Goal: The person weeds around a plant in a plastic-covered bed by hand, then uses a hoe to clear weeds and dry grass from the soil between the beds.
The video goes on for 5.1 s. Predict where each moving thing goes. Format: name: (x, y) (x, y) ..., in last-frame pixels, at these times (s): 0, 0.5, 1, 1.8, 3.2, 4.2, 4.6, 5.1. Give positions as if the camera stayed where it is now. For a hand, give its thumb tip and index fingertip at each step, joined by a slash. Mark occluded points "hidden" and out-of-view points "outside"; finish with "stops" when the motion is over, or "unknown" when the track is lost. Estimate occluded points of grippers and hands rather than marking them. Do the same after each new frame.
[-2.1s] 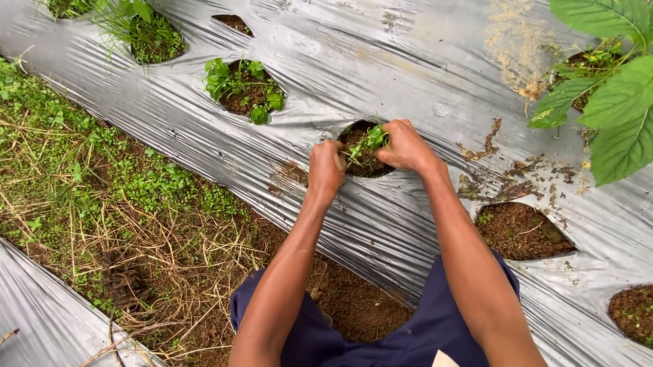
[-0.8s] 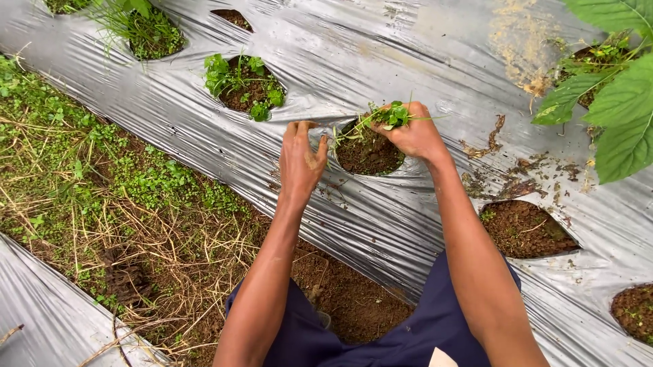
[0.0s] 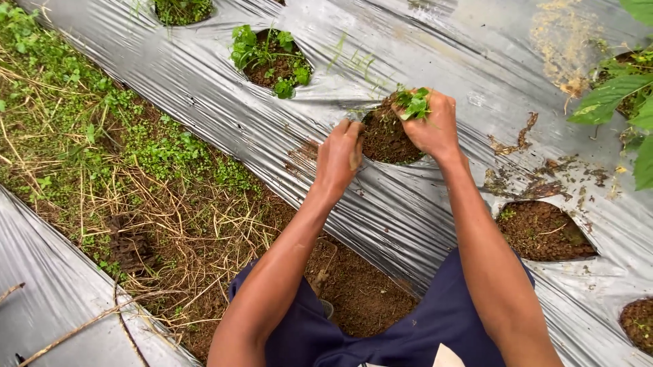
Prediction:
bunch of green leafy weeds: (410, 104) (409, 104) (391, 116) (412, 106) (395, 118) (405, 111) (403, 110) (400, 112)
left hand: (358, 151)/(357, 141) (366, 148)/(369, 148) (374, 134)/(380, 123) (385, 143)/(381, 126) (394, 127)/(396, 119) (393, 155)/(397, 154) (396, 143)/(398, 136) (400, 163)/(408, 158)
right hand: (400, 109)/(398, 108) (411, 114)/(404, 107) (400, 129)/(393, 119) (410, 115)/(408, 109) (411, 130)/(402, 122) (425, 119)/(415, 113) stops

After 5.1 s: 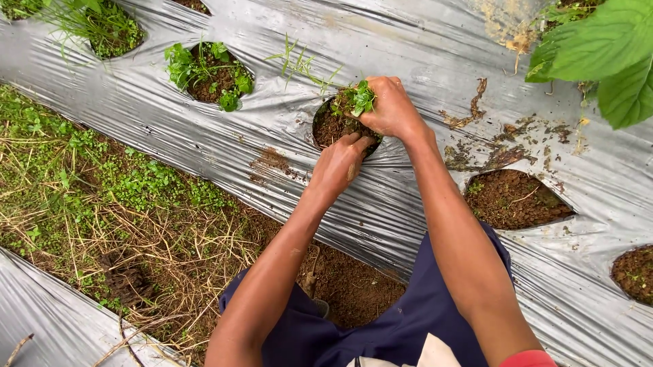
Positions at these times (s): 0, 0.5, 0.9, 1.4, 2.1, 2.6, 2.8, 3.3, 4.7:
bunch of green leafy weeds: (358, 99) (359, 99) (361, 99) (364, 98) (297, 183) (223, 333) (229, 365) stops
left hand: (362, 154)/(369, 147) (366, 145)/(369, 144) (379, 150)/(380, 141) (367, 140)/(373, 138) (223, 219)/(230, 218) outside outside (220, 354)/(215, 340) (270, 308)/(273, 301)
right hand: (371, 110)/(360, 104) (372, 113)/(361, 107) (373, 113)/(363, 108) (375, 119)/(370, 113) (261, 240)/(257, 233) outside outside (269, 273)/(265, 268) (298, 303)/(319, 284)

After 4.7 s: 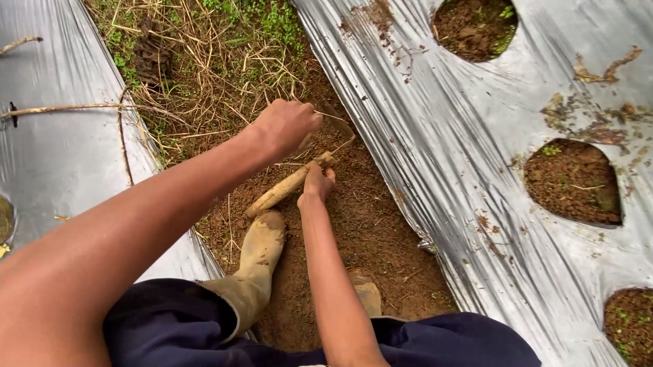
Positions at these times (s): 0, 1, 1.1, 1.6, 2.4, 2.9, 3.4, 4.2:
small wooden-handled hoe: (306, 174) (317, 106) (309, 99) (295, 121) (300, 134) (302, 113) (310, 112) (305, 122)
tangle of dry grass stalks: (225, 87) (225, 87) (225, 87) (225, 87) (248, 81) (266, 91) (260, 87) (263, 85)
left hand: (294, 137)/(300, 134) (256, 125)/(266, 115) (250, 125)/(268, 113) (244, 123)/(257, 109) (280, 88)/(276, 82) (288, 109)/(289, 114) (283, 103)/(283, 109) (291, 96)/(288, 108)
right hand: (307, 167)/(328, 172) (304, 86)/(320, 75) (295, 85)/(313, 75) (290, 99)/(298, 100) (283, 123)/(307, 122) (292, 97)/(304, 87) (299, 100)/(302, 95) (293, 113)/(296, 109)

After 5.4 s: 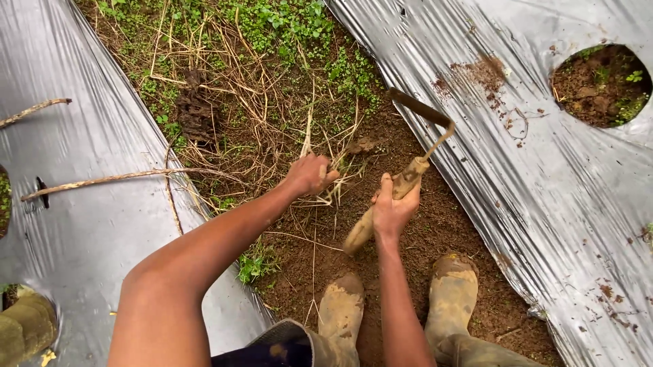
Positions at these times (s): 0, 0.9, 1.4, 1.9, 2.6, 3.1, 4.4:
small wooden-handled hoe: (396, 191) (354, 228) (345, 224) (381, 208) (379, 209) (371, 211) (370, 234)
left hand: (338, 171)/(324, 178) (349, 182)/(336, 160) (336, 165)/(327, 165) (335, 169)/(331, 170) (340, 176)/(333, 184) (339, 177)/(332, 179) (359, 185)/(352, 159)
right hand: (387, 177)/(393, 170) (351, 216)/(354, 214) (342, 210)/(343, 210) (378, 192)/(387, 185) (370, 204)/(378, 193) (363, 208)/(368, 204) (370, 215)/(375, 220)

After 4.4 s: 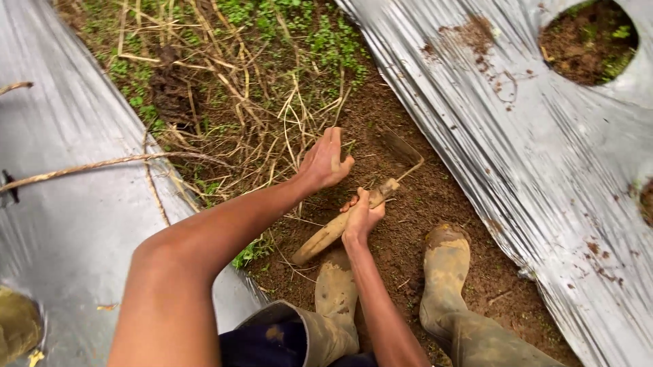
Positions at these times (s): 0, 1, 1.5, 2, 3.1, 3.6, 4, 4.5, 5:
small wooden-handled hoe: (362, 208) (361, 202) (357, 204) (315, 225) (313, 211) (288, 228) (299, 217) (349, 192) (323, 201)
tangle of dry grass stalks: (301, 127) (302, 126) (300, 125) (290, 131) (253, 143) (253, 126) (267, 120) (254, 144) (247, 133)
left hand: (348, 159)/(340, 133) (344, 149)/(339, 156) (341, 150)/(337, 161) (337, 163)/(328, 171) (235, 207)/(234, 204) (276, 168)/(269, 142) (267, 165)/(259, 159) (234, 198)/(235, 201) (275, 183)/(273, 161)
right hand: (361, 189)/(366, 194) (359, 184)/(361, 188) (356, 184)/(358, 188) (308, 209)/(309, 210) (308, 195)/(310, 195) (278, 222)/(278, 221) (286, 214)/(287, 215) (342, 176)/(344, 175) (317, 186)/(319, 186)

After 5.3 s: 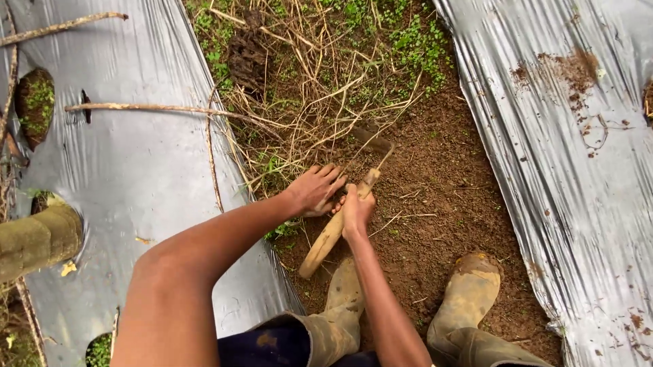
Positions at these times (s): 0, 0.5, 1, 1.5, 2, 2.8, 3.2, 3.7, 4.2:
bunch of green leafy weeds: (282, 229) (282, 229) (294, 168) (293, 156) (294, 165) (331, 179) (324, 152) (315, 136) (305, 119)
small wooden-handled hoe: (354, 198) (405, 191) (410, 189) (348, 221) (324, 219) (415, 221) (366, 211) (332, 182) (407, 205)
tangle of dry grass stalks: (311, 127) (304, 132) (305, 119) (304, 112) (298, 117) (310, 112) (315, 114) (296, 107) (311, 109)
long thin wooden stick: (171, 108) (171, 108) (171, 108) (171, 108) (171, 108) (171, 108) (139, 107) (119, 136) (131, 130)
left hand: (330, 205)/(345, 176) (268, 246)/(302, 211) (280, 161)/(282, 161) (280, 142)/(292, 139) (278, 159)/(276, 152) (281, 147)/(281, 137) (298, 139)/(293, 133) (285, 160)/(284, 122) (323, 166)/(320, 132)
right hand: (351, 191)/(351, 194) (400, 173)/(400, 173) (393, 180)/(395, 181) (329, 227)/(335, 225) (310, 214)/(313, 214) (391, 225)/(391, 224) (349, 206)/(354, 205) (316, 179)/(320, 181) (385, 205)/(389, 205)

